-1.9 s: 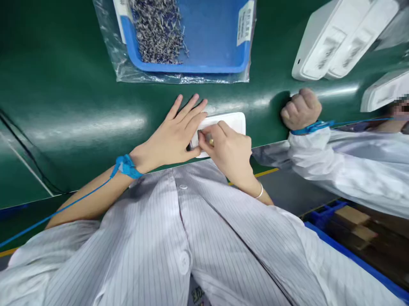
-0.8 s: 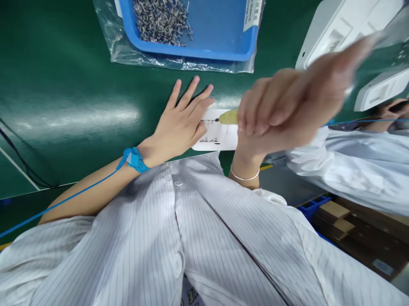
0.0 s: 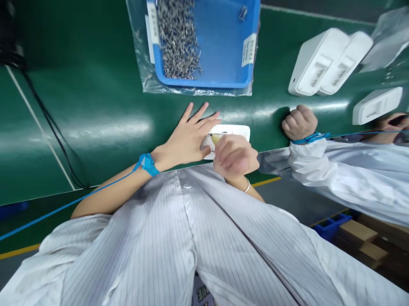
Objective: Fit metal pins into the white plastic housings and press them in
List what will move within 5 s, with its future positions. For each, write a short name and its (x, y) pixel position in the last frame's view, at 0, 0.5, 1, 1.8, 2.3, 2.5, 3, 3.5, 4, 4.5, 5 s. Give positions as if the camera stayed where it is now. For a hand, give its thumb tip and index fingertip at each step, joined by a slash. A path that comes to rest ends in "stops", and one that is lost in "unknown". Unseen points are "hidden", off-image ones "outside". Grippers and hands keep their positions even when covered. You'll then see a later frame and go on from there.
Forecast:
white plastic housing: (225, 138) (219, 140) (219, 143) (221, 140) (225, 139) (226, 140) (224, 140) (225, 139) (227, 134) (219, 140) (233, 143)
yellow-handled pressing tool: (217, 139) (224, 134) (225, 138) (224, 134) (234, 139) (243, 142) (264, 148) (249, 157) (220, 143) (232, 157) (245, 173)
left hand: (213, 144)/(223, 121) (216, 140)/(223, 118) (217, 144)/(225, 115) (214, 145)/(226, 118) (210, 135)/(220, 122) (210, 137)/(221, 116) (211, 136)/(222, 112) (217, 142)/(222, 109) (208, 140)/(221, 109) (189, 148)/(201, 146) (200, 142)/(223, 118)
right hand: (246, 154)/(227, 160) (278, 90)/(254, 121) (286, 123)/(230, 122) (297, 122)/(261, 139) (326, 126)/(260, 144) unknown

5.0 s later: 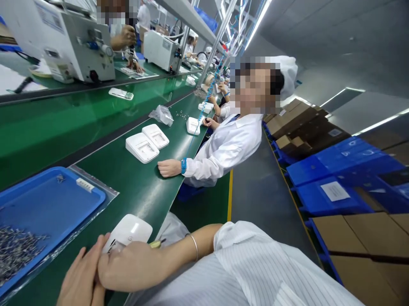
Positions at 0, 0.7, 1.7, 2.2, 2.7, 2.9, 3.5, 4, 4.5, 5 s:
white plastic housing: (127, 240) (120, 245) (111, 248) (112, 247) (117, 243) (116, 247) (114, 251) (111, 252) hidden hidden
yellow-handled pressing tool: (155, 245) (156, 238) (119, 257) (121, 256) (100, 260) (84, 264) (99, 252) (130, 229) hidden hidden
left hand: (101, 275)/(98, 240) (97, 268)/(101, 238) (102, 264)/(105, 233) (102, 264)/(106, 233) (108, 255)/(109, 232) (111, 251)/(107, 229) (115, 251)/(109, 229) (121, 255)/(102, 232) unknown
right hand: (103, 265)/(107, 262) (110, 264)/(112, 259) (104, 262)/(115, 257) (106, 261)/(117, 254) unknown

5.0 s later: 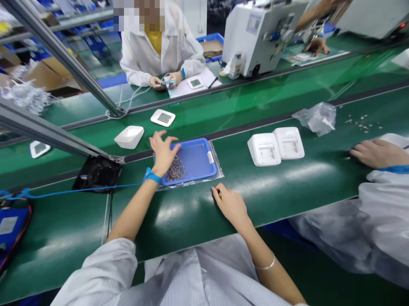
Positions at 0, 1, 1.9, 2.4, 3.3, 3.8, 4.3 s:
white plastic housing: (265, 150) (265, 150) (265, 150) (232, 187) (197, 209) (197, 209) (196, 205)
left hand: (179, 146)/(174, 141) (187, 154)/(183, 149) (184, 157)/(184, 156) unknown
right hand: (215, 190)/(217, 194) (215, 189)/(217, 194) (233, 173)/(231, 173) (215, 201)/(222, 194) (197, 177)/(195, 176) (198, 181)/(199, 184) (199, 214)/(200, 214)

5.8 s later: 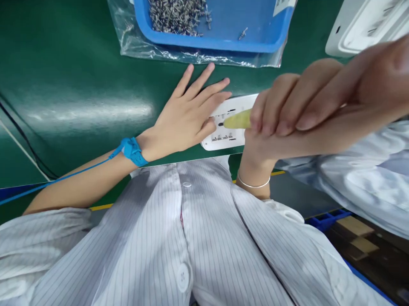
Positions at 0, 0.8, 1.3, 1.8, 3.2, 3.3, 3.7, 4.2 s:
white plastic housing: (230, 123) (229, 126) outside hidden hidden hidden hidden hidden
white plastic housing: (361, 25) (361, 25) (361, 25) (361, 25) (361, 25) (361, 25) (233, 100) (241, 106)
yellow-handled pressing tool: (238, 121) (222, 131) (263, 139) (300, 146) hidden hidden (263, 126) hidden
left hand: (213, 121)/(235, 98) (215, 135)/(231, 96) unknown
right hand: (298, 50)/(237, 125) (199, 145)/(208, 157) (281, 93)/(272, 107) (278, 102)/(267, 112) (235, 106)/(226, 105) (235, 107)/(229, 99) (243, 115)/(234, 110) (234, 105)/(229, 110)

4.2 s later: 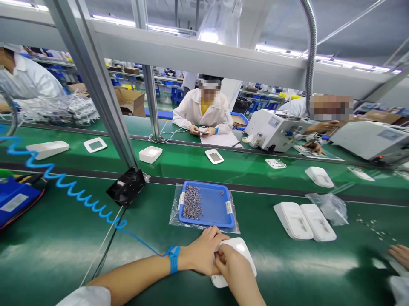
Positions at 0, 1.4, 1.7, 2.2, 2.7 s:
white plastic housing: (234, 260) (239, 269) stops
left hand: (222, 276)/(228, 241) (230, 289)/(233, 244) (230, 288)/(233, 245) (229, 276)/(234, 249) (226, 281)/(236, 251)
right hand: (221, 255)/(219, 259) (225, 264)/(223, 268) (226, 263)/(226, 270) (228, 266)/(231, 267) (229, 264)/(230, 269)

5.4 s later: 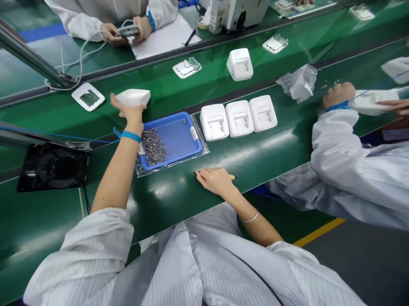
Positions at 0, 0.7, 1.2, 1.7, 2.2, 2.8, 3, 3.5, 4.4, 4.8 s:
white plastic housing: (132, 99) (98, 114) (98, 114) (98, 114) (98, 114) (98, 114) (98, 114) (98, 114) hidden hidden
white plastic housing: (215, 122) (195, 218) (194, 194) (190, 195) (190, 195) (197, 196) (206, 186) (205, 185) (201, 190) (201, 191)
yellow-handled pressing tool: (231, 177) hidden hidden hidden hidden hidden hidden hidden (181, 186) (182, 187)
left hand: (146, 88)/(127, 83) (196, 207)/(198, 187) (183, 186)/(183, 179) (180, 192)/(179, 190) (184, 193)/(183, 193) (194, 215)/(194, 178) (205, 211)/(200, 174) (205, 209)/(198, 175) (194, 190)/(200, 178) (195, 190)/(201, 179)
right hand: (198, 171)/(204, 178) (181, 168)/(180, 169) (155, 131)/(158, 131) (186, 190)/(184, 189) (188, 193)/(188, 193) (198, 197)/(198, 197) (196, 191)/(198, 191) (193, 189)/(198, 189) (198, 161)/(187, 179) (202, 166)/(198, 183)

